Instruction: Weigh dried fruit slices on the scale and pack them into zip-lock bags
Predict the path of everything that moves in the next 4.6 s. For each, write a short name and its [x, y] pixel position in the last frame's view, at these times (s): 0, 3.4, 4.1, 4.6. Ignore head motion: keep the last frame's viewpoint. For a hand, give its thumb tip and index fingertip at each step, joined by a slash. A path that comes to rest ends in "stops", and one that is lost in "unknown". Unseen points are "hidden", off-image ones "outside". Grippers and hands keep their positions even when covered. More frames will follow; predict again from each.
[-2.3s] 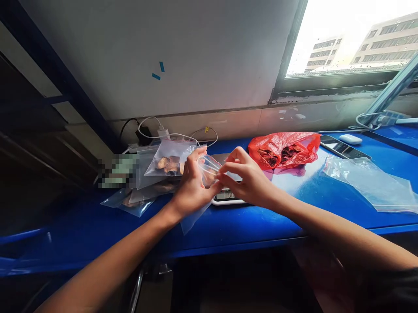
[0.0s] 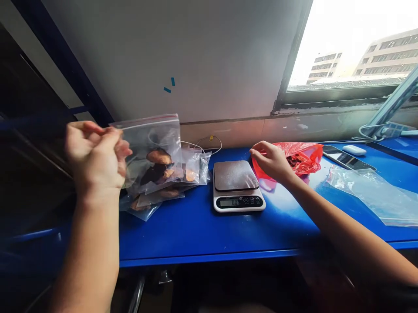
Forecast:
clear zip-lock bag: [150, 156] [164, 180] stops
dried fruit slice: hidden hidden [236, 168] [242, 176]
left hand: [127, 130]/[105, 129] [220, 181]/[225, 184] [218, 179]/[222, 181] [220, 182]/[223, 183]
right hand: [252, 152]/[251, 155] [304, 141]/[304, 140] [240, 165]/[234, 166] [249, 173]/[251, 171]

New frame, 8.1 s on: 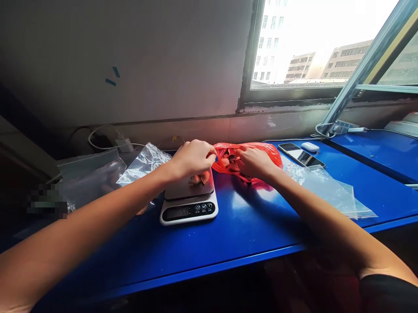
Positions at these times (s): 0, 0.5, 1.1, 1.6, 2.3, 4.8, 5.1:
clear zip-lock bag: [95, 187] [95, 187] [95, 187] [95, 187] [95, 187] [70, 206] [68, 207]
dried fruit slice with dark edge: hidden hidden [199, 179] [150, 178] [158, 184] [152, 191] [152, 191]
empty clear zip-lock bag: [323, 189] [323, 189] [323, 189] [323, 189] [323, 189] [318, 193] [313, 192]
zip-lock bag of dried fruit: [145, 165] [145, 165] [145, 165] [145, 165] [145, 165] [151, 174] [149, 173]
left hand: [209, 159]/[213, 163] [213, 161]/[218, 165] [212, 180]/[217, 164] [180, 173]/[185, 165] [170, 180]/[176, 174] [151, 181]/[158, 172] [145, 178]/[153, 169]

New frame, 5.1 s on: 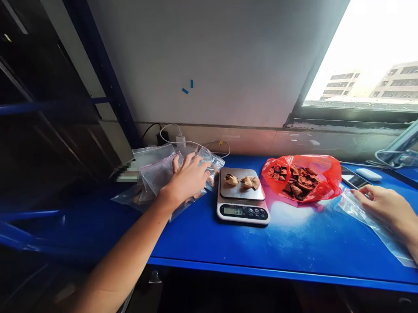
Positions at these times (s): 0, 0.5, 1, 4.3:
clear zip-lock bag: [161, 178] [183, 190] [202, 179] [192, 179]
handful of dried fruit slices: hidden [191, 198] hidden [210, 189]
empty clear zip-lock bag: [376, 223] [362, 216] [367, 217] [363, 229]
zip-lock bag of dried fruit: [209, 165] [205, 168] [218, 164] [226, 159]
zip-lock bag of dried fruit: [152, 156] [159, 157] [179, 156] [166, 151]
zip-lock bag of dried fruit: [135, 197] [133, 190] [163, 178] [160, 187]
left hand: [205, 169]/[209, 163] [186, 188]/[181, 167] [207, 182]/[202, 162] unknown
right hand: [352, 194]/[356, 200] [349, 193]/[353, 199] [345, 192]/[350, 198] [330, 191]/[329, 188]

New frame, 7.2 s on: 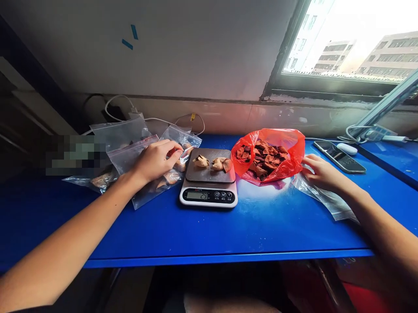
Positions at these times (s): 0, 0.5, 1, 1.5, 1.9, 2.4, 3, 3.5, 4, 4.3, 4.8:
red plastic bag of dried fruit: [268, 157] [268, 157] [268, 157] [270, 155] [277, 149] [272, 152] stops
empty clear zip-lock bag: [327, 198] [320, 199] [309, 201] [309, 201] [309, 201] [309, 201] [309, 201] [307, 189] [264, 227] [231, 258] [234, 255]
left hand: [180, 150]/[181, 154] [185, 156]/[192, 156] [181, 156]/[187, 155] [179, 157]/[184, 153] [179, 156]/[184, 149] [174, 187]/[180, 187] [190, 194]/[191, 182] [193, 191]/[197, 179] [220, 234]/[220, 241] [230, 257]/[211, 266] [210, 250]/[192, 253]

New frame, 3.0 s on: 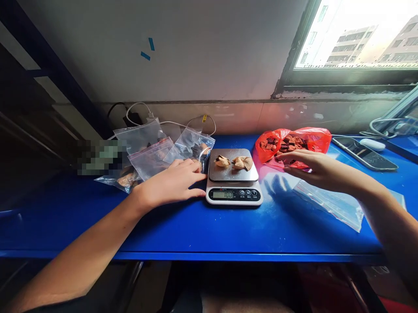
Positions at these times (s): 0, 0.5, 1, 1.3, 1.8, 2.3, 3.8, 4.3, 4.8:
empty clear zip-lock bag: [330, 200] [331, 189] [291, 222] [259, 251] [259, 250] [253, 249] [220, 256] [212, 198] [188, 172]
left hand: [206, 193]/[207, 182] [210, 190]/[212, 178] [242, 231]/[242, 238] [255, 251]/[234, 261] [232, 246]/[215, 248] [221, 237]/[208, 241] [207, 201]/[195, 210] [233, 234]/[231, 152] [211, 183]/[197, 124]
right hand: [287, 172]/[277, 163] [330, 210]/[322, 206] [286, 224]/[270, 190] [249, 251]/[237, 237] [240, 241]/[232, 240] [239, 235]/[237, 238] [244, 223]/[239, 218] [227, 197]/[226, 202] [229, 154]/[224, 147]

